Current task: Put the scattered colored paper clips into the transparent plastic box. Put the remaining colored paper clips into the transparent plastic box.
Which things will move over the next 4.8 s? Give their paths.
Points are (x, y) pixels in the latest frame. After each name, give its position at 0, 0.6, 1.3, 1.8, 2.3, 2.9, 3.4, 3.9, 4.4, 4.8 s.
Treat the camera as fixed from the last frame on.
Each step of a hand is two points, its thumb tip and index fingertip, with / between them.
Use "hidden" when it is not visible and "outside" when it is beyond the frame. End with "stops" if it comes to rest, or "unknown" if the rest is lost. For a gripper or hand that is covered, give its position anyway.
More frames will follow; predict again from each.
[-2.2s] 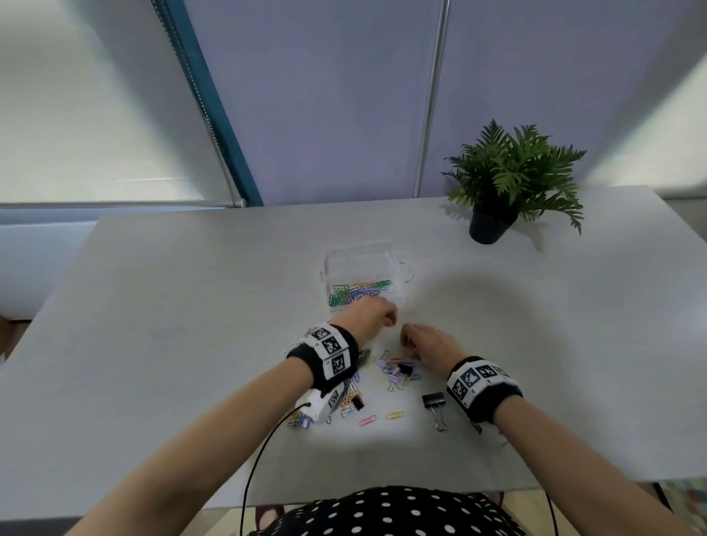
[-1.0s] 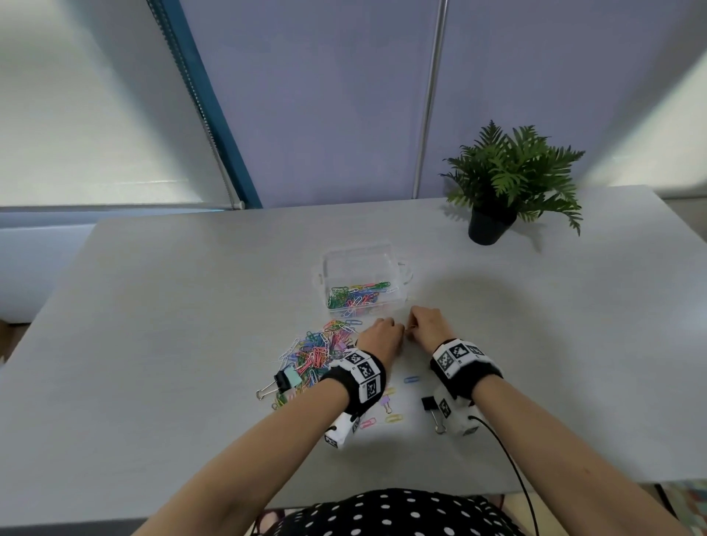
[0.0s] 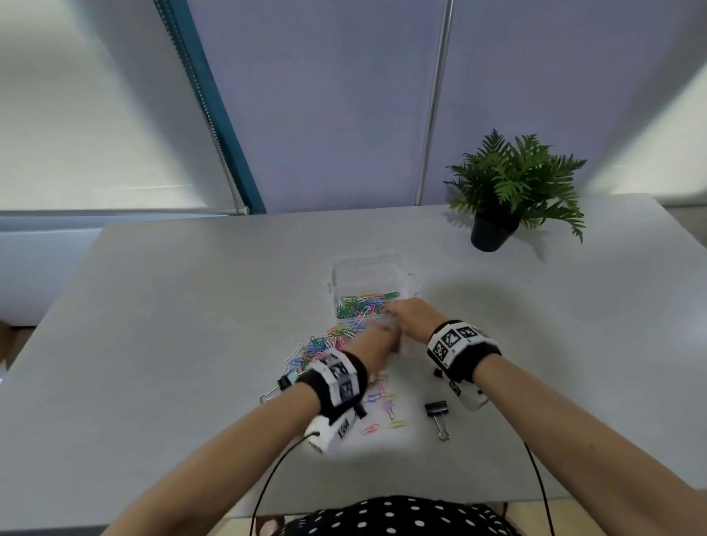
bunch of colored paper clips: (327, 349) (327, 349) (332, 386) (347, 393) (355, 392) (362, 390) (371, 394) (366, 392) (366, 392) (322, 392)
left hand: (390, 346)/(395, 342) (327, 297)/(339, 291) (332, 344)/(334, 329) (339, 348)/(342, 347) (345, 353)/(344, 351) (338, 314)/(347, 315) (364, 357)/(366, 355) (350, 341)/(355, 340) (335, 302)/(341, 283) (285, 368)/(289, 366)
right hand: (401, 319)/(388, 318) (361, 348)/(348, 337) (365, 360)/(362, 347) (374, 363)/(367, 350) (371, 356)/(372, 351) (383, 312)/(377, 308) (391, 355)/(390, 350) (388, 348)/(391, 345) (402, 285)/(398, 279) (327, 368)/(308, 338)

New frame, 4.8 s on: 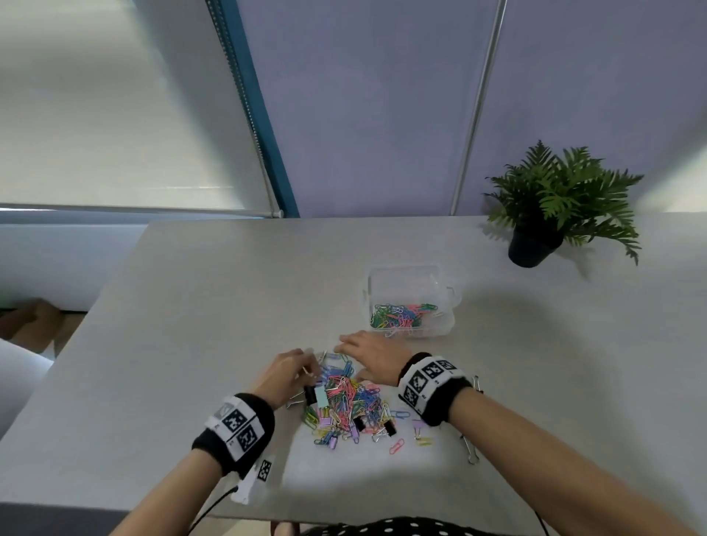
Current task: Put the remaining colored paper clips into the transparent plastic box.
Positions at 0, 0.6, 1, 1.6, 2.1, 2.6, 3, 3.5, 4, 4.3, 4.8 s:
bunch of colored paper clips: (350, 402) (366, 410) (377, 407) (376, 408) (376, 408) (376, 408) (374, 411) (385, 411) stops
left hand: (313, 374)/(317, 372) (353, 383)/(353, 370) (356, 363)/(358, 355) (364, 329)/(366, 329) (340, 309)/(358, 308) (346, 363)/(359, 350) (362, 369)/(361, 377) (353, 361)/(356, 358) (390, 308)/(388, 305) (345, 304)/(359, 299) (311, 358)/(323, 342)
right hand: (354, 377)/(337, 345) (387, 397)/(376, 382) (404, 388)/(401, 379) (415, 363)/(420, 357) (423, 303)/(428, 297) (377, 349)/(372, 343) (381, 379)/(378, 371) (397, 370)/(401, 366) (433, 320)/(438, 315) (425, 299)/(422, 296) (364, 374)/(341, 352)

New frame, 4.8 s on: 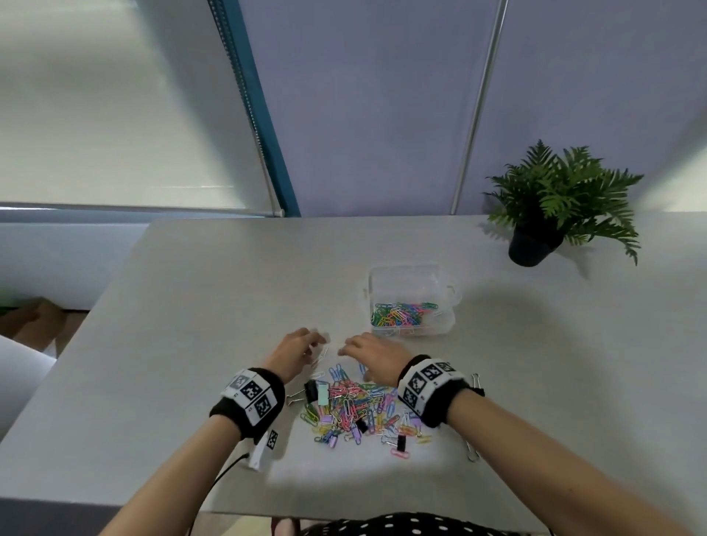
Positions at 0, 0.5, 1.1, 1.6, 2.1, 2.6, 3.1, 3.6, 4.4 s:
bunch of colored paper clips: (355, 407) (371, 416) (383, 409) (383, 409) (383, 409) (376, 415) (380, 411) (388, 409) (386, 411)
left hand: (312, 356)/(324, 340) (351, 377)/(356, 356) (361, 367)/(360, 353) (363, 362)/(364, 355) (355, 361)/(360, 358) (386, 297)/(392, 297) (360, 374)/(366, 357) (365, 371)/(364, 366) (378, 311)/(387, 307)
right hand: (365, 372)/(342, 350) (372, 391)/(361, 379) (401, 375)/(402, 367) (415, 311)/(414, 305) (396, 377)/(393, 363) (396, 387)/(394, 378) (398, 375)/(401, 368) (408, 359)/(413, 352) (421, 325)/(429, 319)

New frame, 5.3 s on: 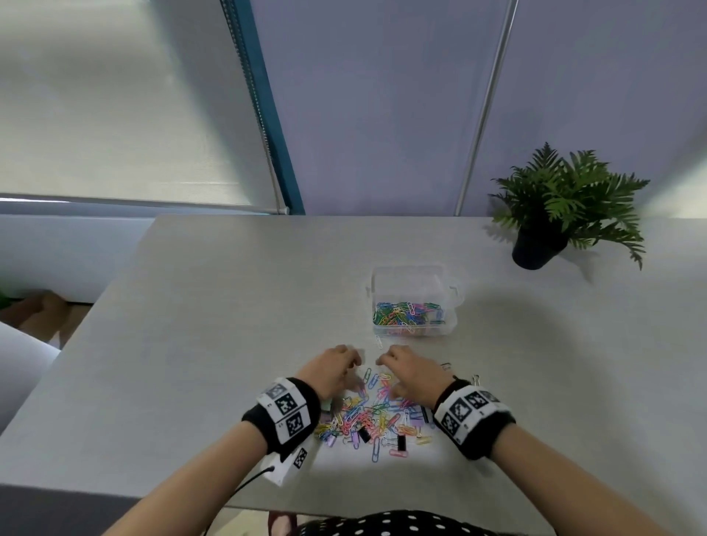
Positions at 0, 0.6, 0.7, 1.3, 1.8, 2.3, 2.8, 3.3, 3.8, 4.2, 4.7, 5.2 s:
bunch of colored paper clips: (373, 413) (383, 418) (383, 419) (382, 413) (382, 413) (382, 413) (375, 414) (398, 396) stops
large black binder clip: (315, 397) (315, 397) (315, 397) (315, 397) (315, 397) (306, 389) (297, 381) (306, 375) (297, 381) stops
mint green binder clip: (326, 400) (326, 400) (326, 400) (326, 400) (326, 400) (328, 396) (329, 393) (356, 372) stops
left hand: (361, 380)/(358, 360) (360, 367)/(369, 370) (360, 369)/(368, 373) (344, 362)/(360, 369) (375, 300)/(382, 301) (344, 294)/(357, 296) (316, 415)/(333, 400) (306, 386)/(316, 377) (318, 422)/(322, 412) (310, 410)/(321, 400) (368, 330)/(373, 320) (354, 315)/(368, 310)
right hand: (389, 394)/(379, 362) (386, 373)/(383, 370) (391, 374)/(386, 372) (427, 332)/(427, 327) (427, 319)/(424, 307) (404, 334)/(392, 326) (352, 415)/(339, 397) (374, 414)/(365, 402) (338, 420)/(335, 408) (360, 401)/(360, 397) (411, 325)/(413, 322) (432, 314)/(425, 310)

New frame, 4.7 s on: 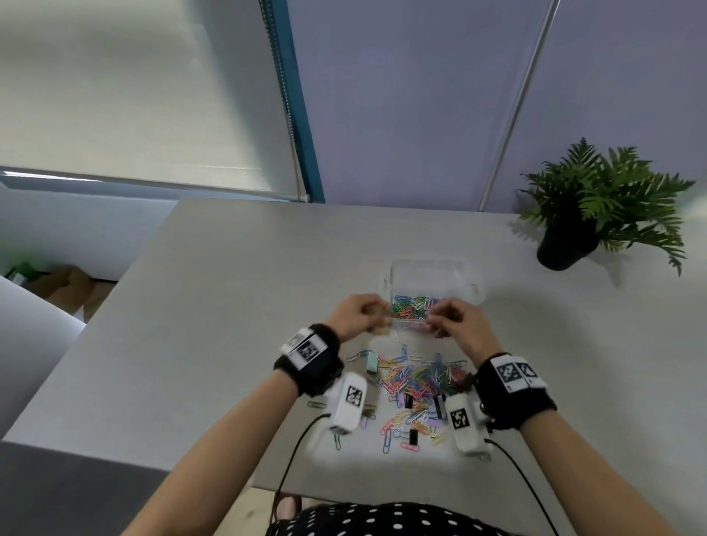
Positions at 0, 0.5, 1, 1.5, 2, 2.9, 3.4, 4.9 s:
left hand: (385, 322)/(391, 312) (372, 306)/(386, 302) (337, 441)/(315, 392) (330, 405)/(328, 397) (330, 396)/(337, 396) (341, 356)/(347, 355) (344, 354)/(347, 350) (335, 353)/(332, 337)
right hand: (429, 320)/(432, 316) (451, 310)/(444, 305) (375, 400)/(364, 385) (375, 388)/(364, 386) (380, 384)/(379, 377) (433, 298)/(435, 284) (393, 379)/(385, 358) (444, 307)/(443, 299)

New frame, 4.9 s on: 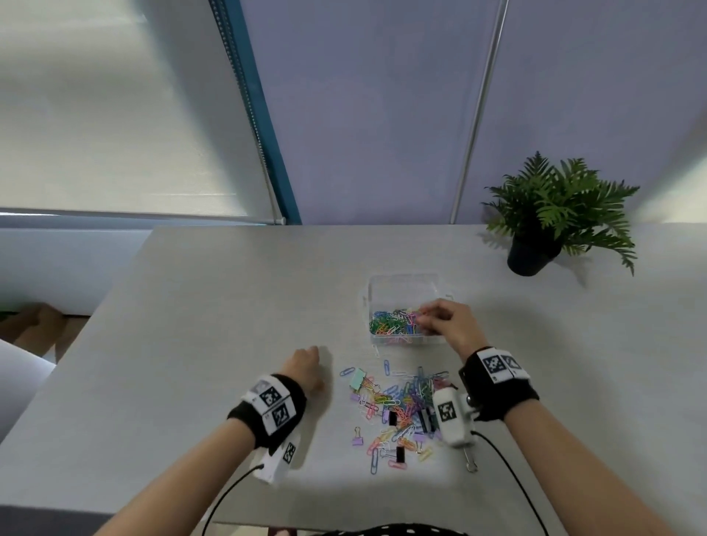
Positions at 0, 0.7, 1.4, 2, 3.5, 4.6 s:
bunch of colored paper clips: (399, 410) (396, 417) (396, 425) (406, 416) stops
left hand: (317, 375)/(314, 359) (362, 393)/(364, 382) (375, 383)/(373, 383) (385, 328)/(388, 330) (382, 359)/(374, 343) (370, 305)/(383, 304)
right hand: (421, 321)/(420, 313) (395, 399)/(388, 382) (393, 405)/(396, 397) (408, 370)/(409, 367) (390, 279)/(386, 280) (412, 309)/(407, 312)

